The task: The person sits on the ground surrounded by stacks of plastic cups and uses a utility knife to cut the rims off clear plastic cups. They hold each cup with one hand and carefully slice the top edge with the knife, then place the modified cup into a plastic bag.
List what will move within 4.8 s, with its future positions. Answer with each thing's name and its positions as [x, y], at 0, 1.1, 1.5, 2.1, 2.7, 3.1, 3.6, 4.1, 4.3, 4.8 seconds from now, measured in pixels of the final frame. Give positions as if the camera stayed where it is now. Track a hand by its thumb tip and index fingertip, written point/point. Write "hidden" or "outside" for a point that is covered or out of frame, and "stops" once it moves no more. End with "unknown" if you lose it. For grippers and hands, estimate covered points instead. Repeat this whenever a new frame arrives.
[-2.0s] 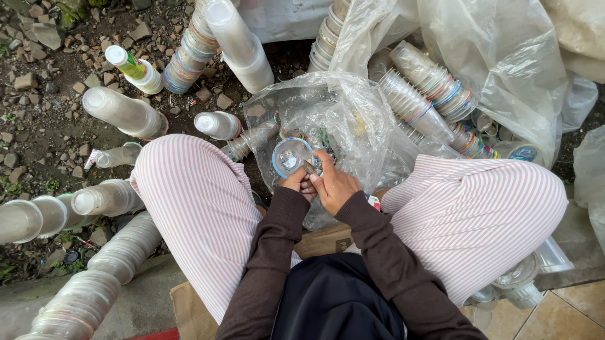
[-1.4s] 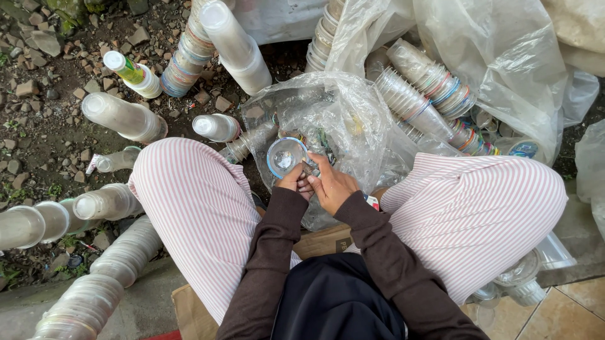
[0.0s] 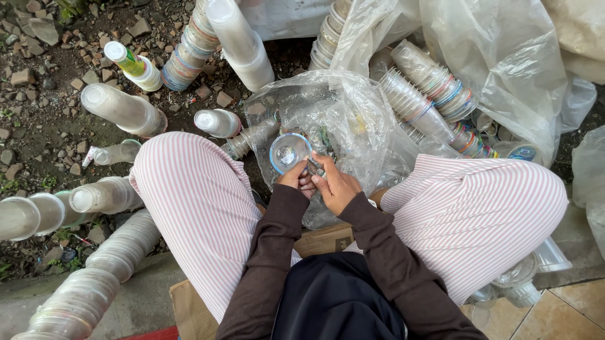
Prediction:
clear plastic cup with blue rim: [290, 154] [294, 158] [300, 158] [293, 154] [292, 153] [291, 153] [296, 157] [301, 158] [302, 156] [293, 155]
red and white utility knife: [321, 173] [319, 165] [324, 169] [341, 183] [324, 171] [326, 176] [328, 173] [345, 177] [330, 167] [325, 175]
left hand: [307, 158]/[302, 173] [315, 166]/[305, 176] [318, 164]/[310, 175] [307, 160]/[304, 173] [307, 158]/[303, 171] [307, 157]/[302, 171] [315, 167]/[304, 177] [319, 168]/[310, 177] [320, 165]/[310, 175] [308, 159]/[300, 172]
right hand: [316, 176]/[315, 159] [314, 171]/[318, 163] [324, 167]/[321, 162] [320, 178]/[318, 151] [324, 168]/[316, 159] [318, 178]/[318, 154] [318, 174]/[320, 151] [321, 173]/[323, 154] [323, 166]/[326, 151] [323, 176]/[321, 161]

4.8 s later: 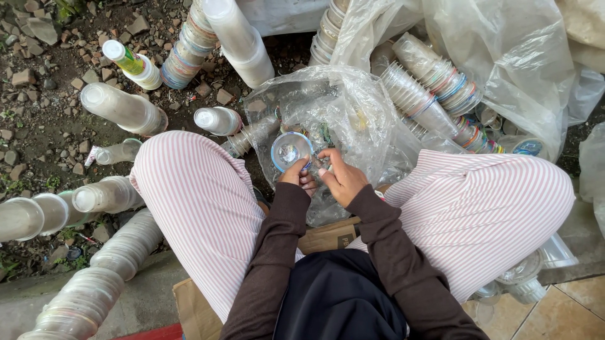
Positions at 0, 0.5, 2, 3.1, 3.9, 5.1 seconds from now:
clear plastic cup with blue rim: [292, 152] [307, 158] [309, 158] [299, 154] stops
red and white utility knife: [325, 172] [352, 167] [346, 177] [335, 184] [338, 186] [333, 181]
left hand: [308, 156]/[300, 169] [323, 168]/[313, 179] [324, 168]/[320, 169] [316, 166]/[310, 177] [314, 164]/[306, 171] [315, 163]/[308, 172]
right hand: [322, 173]/[321, 158] [329, 160]/[331, 147] [329, 166]/[331, 154] [325, 185]/[326, 157] [325, 184]/[320, 154] [323, 183]/[321, 159]

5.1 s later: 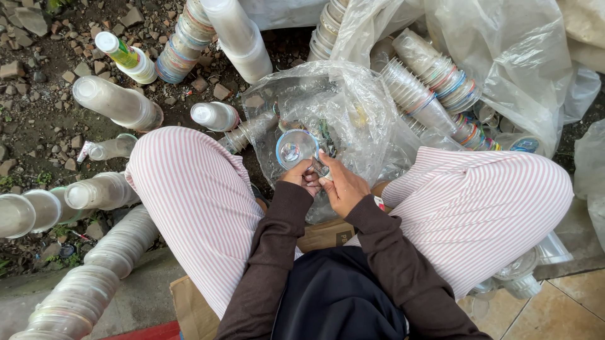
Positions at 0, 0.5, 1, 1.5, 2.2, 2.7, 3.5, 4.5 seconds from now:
clear plastic cup with blue rim: [297, 149] [296, 148] [296, 151] [301, 153] [311, 151] [307, 140] [296, 149] [315, 154]
red and white utility knife: [333, 178] [331, 175] [329, 173] [330, 159] [341, 164] [345, 164] [335, 174] [338, 179]
left hand: [314, 159]/[307, 168] [312, 159]/[306, 168] [313, 161]/[307, 168] [316, 163]/[311, 170] [303, 164]/[296, 142] [304, 152]/[306, 145] [290, 139]/[300, 153] [305, 159]/[301, 142]
right hand: [322, 179]/[320, 155] [323, 175]/[321, 151] [323, 173]/[321, 154] [324, 164]/[324, 152] [329, 162]/[336, 152] [329, 162]/[332, 152] [311, 177]/[309, 161] [343, 153]/[331, 153]

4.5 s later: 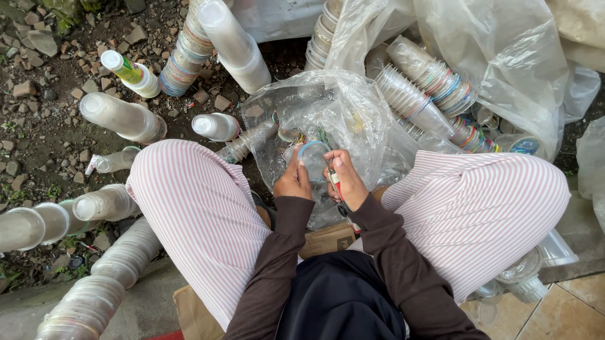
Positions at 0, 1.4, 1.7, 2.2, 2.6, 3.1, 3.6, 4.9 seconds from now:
clear plastic cup with blue rim: [312, 159] [290, 157] [291, 156] [300, 165] [315, 167] [318, 171] [313, 166] [323, 172]
red and white utility knife: [336, 183] [329, 167] [336, 162] [326, 164] [344, 165] [344, 167] hidden [349, 167]
left hand: [302, 165]/[298, 148] [305, 160]/[308, 157] [306, 159]/[309, 156] [308, 162]/[310, 159] [301, 160]/[300, 153] [305, 169]/[308, 145] [302, 173]/[311, 148] [308, 160]/[308, 159]
right hand: [339, 157]/[328, 157] [321, 170]/[317, 158] [333, 160]/[322, 149] [321, 165]/[316, 152] [325, 161]/[334, 156] [322, 160]/[341, 145] [317, 179]/[318, 151] [337, 164]/[341, 161]

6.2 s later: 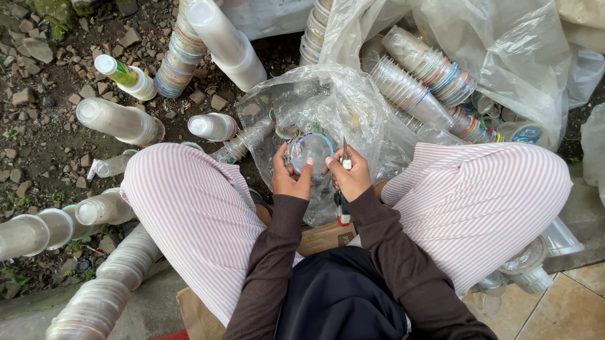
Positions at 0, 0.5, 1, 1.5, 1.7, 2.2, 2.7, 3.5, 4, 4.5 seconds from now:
clear plastic cup with blue rim: [312, 155] [286, 154] [289, 151] [292, 149] [294, 149] [297, 146] [302, 165] [304, 151] [295, 156] [293, 155]
red and white utility knife: [346, 170] [321, 180] [327, 187] [324, 184] [326, 179] [329, 173] [332, 167] [314, 167] [322, 171] [317, 164]
left hand: [306, 164]/[285, 148] [297, 164]/[285, 162] [295, 162]/[285, 153] [295, 164]/[288, 154] [294, 165]/[290, 155] [291, 163]/[272, 146] [284, 168]/[284, 146] [297, 157]/[297, 138] [300, 156]/[303, 142] [299, 155]/[303, 143]
right hand: [331, 159]/[335, 163] [313, 174]/[308, 163] [322, 170]/[310, 167] [320, 170]/[307, 167] [324, 167]/[312, 165] [331, 160]/[318, 152] [327, 161]/[329, 147] [310, 169]/[314, 161] [315, 162]/[316, 157] [312, 162]/[313, 156]

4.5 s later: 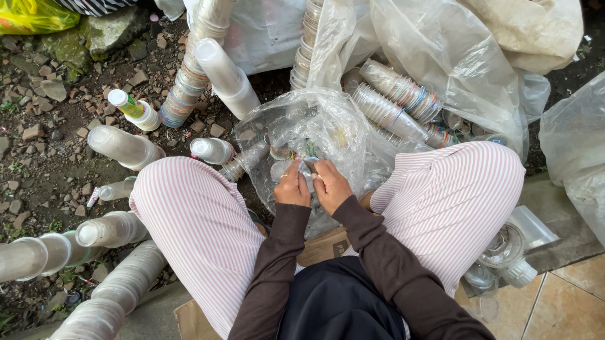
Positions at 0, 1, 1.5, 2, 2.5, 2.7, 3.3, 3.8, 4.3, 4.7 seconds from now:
clear plastic cup with blue rim: [293, 171] [304, 174] [309, 183] [306, 172] [306, 173] [304, 170] [294, 172] [297, 172] [293, 171] [308, 171]
red and white utility knife: [316, 178] [342, 176] [332, 172] [334, 178] [336, 183] [337, 186] [337, 185] [341, 185] [340, 183] [333, 174]
left hand: [298, 172]/[302, 160] [291, 167]/[295, 158] [300, 174]/[303, 172] [294, 174]/[296, 157] [294, 170]/[300, 157] [298, 170]/[304, 153] [309, 177]/[311, 163] [307, 174]/[306, 160] [312, 179]/[311, 167] [293, 167]/[299, 154]
right hand: [312, 176]/[312, 171] [324, 163]/[329, 159] [317, 169]/[319, 166] [316, 175]/[311, 153] [317, 175]/[312, 153] [313, 178]/[313, 150] [316, 174]/[316, 155] [314, 175]/[316, 156] [316, 173]/[319, 161] [317, 173]/[324, 170]

